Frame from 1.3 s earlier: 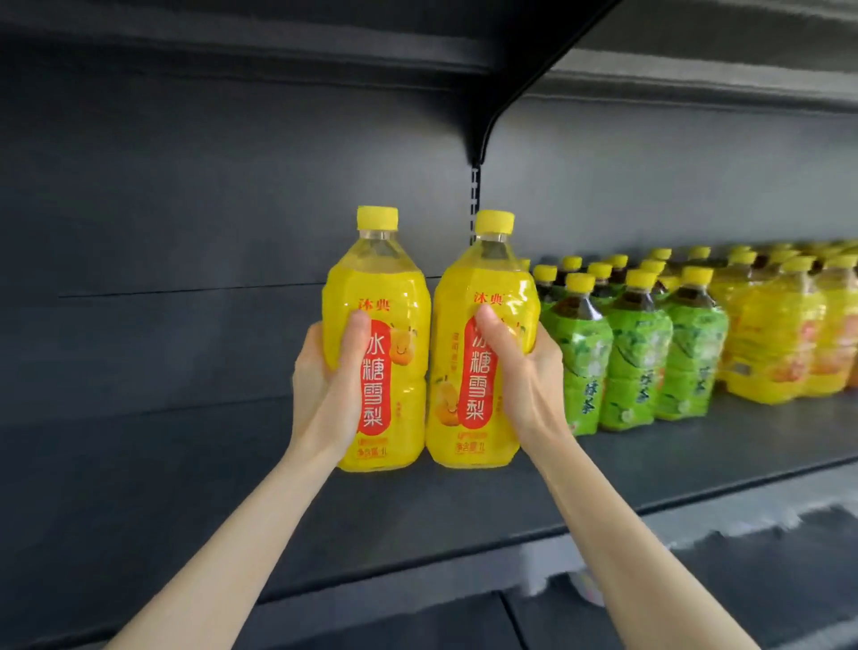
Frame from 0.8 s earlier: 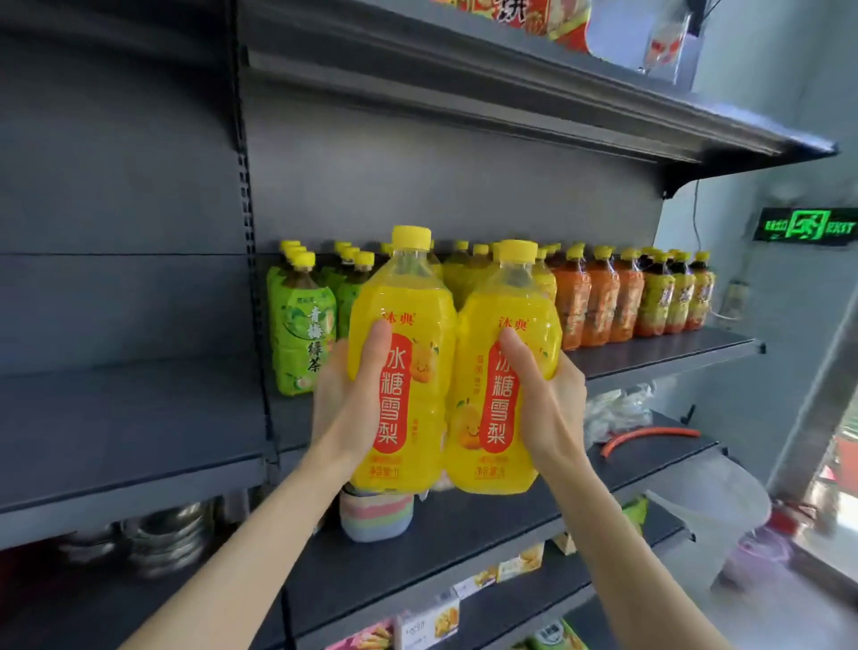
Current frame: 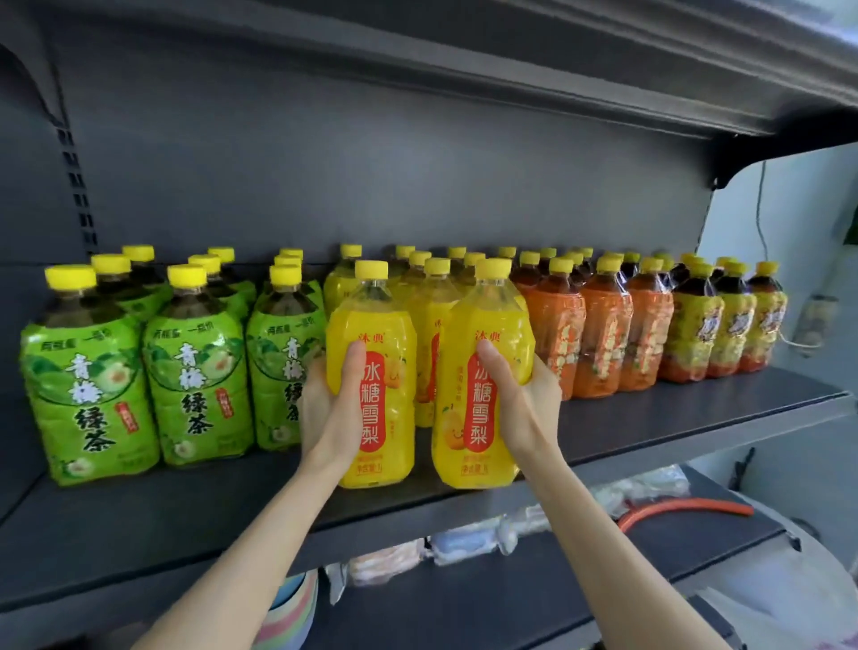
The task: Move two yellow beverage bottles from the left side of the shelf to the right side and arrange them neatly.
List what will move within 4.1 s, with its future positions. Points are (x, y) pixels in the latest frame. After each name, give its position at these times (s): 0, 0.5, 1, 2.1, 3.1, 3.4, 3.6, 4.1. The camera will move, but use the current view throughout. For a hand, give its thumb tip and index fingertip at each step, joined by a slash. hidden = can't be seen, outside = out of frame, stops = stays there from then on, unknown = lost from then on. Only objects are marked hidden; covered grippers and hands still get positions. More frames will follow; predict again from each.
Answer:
yellow pear drink bottle: (371, 382) (389, 374) (382, 362) (392, 336) hidden hidden hidden hidden
yellow pear drink bottle: (484, 382) (494, 373) (492, 374) (424, 385) (380, 362) (376, 355) stops
left hand: (352, 341)/(354, 343) (399, 359)/(335, 331) (397, 400)/(374, 312) (416, 342)/(396, 305) (386, 409)/(370, 319) (380, 402)/(365, 315) stops
right hand: (482, 342)/(484, 341) (492, 352)/(492, 341) (491, 350)/(488, 338) (432, 359)/(437, 351) (438, 369)/(445, 298) stops

